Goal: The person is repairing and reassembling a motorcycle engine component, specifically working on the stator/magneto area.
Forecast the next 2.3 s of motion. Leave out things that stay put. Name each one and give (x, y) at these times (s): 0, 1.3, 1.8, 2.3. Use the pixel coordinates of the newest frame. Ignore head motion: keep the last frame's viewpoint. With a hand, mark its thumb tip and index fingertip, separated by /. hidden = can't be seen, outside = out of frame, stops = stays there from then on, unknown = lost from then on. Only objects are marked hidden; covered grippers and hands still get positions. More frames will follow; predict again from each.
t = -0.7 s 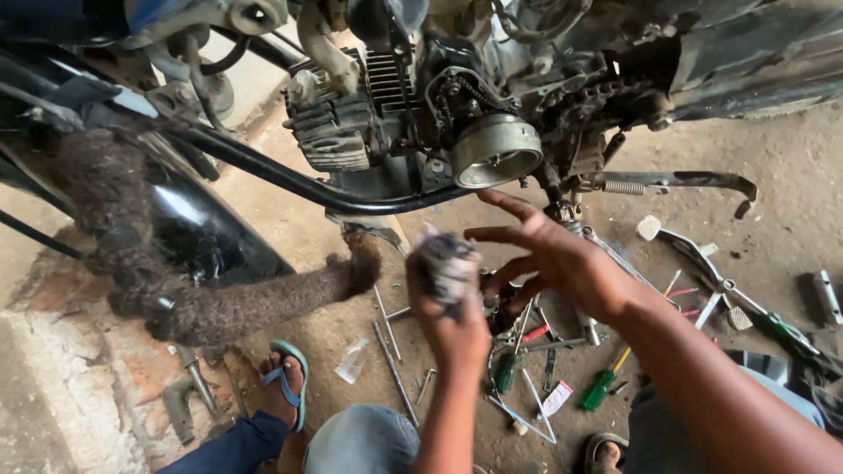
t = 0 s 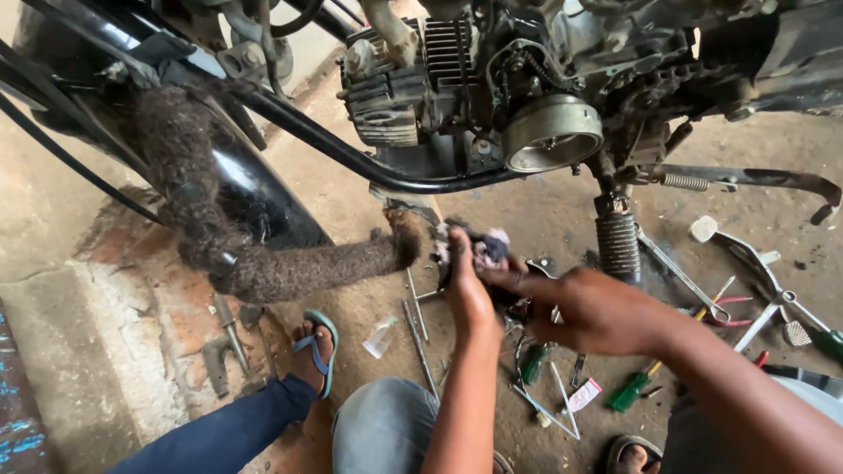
right hand: (535, 327)/(495, 268) (587, 226)/(622, 199) stops

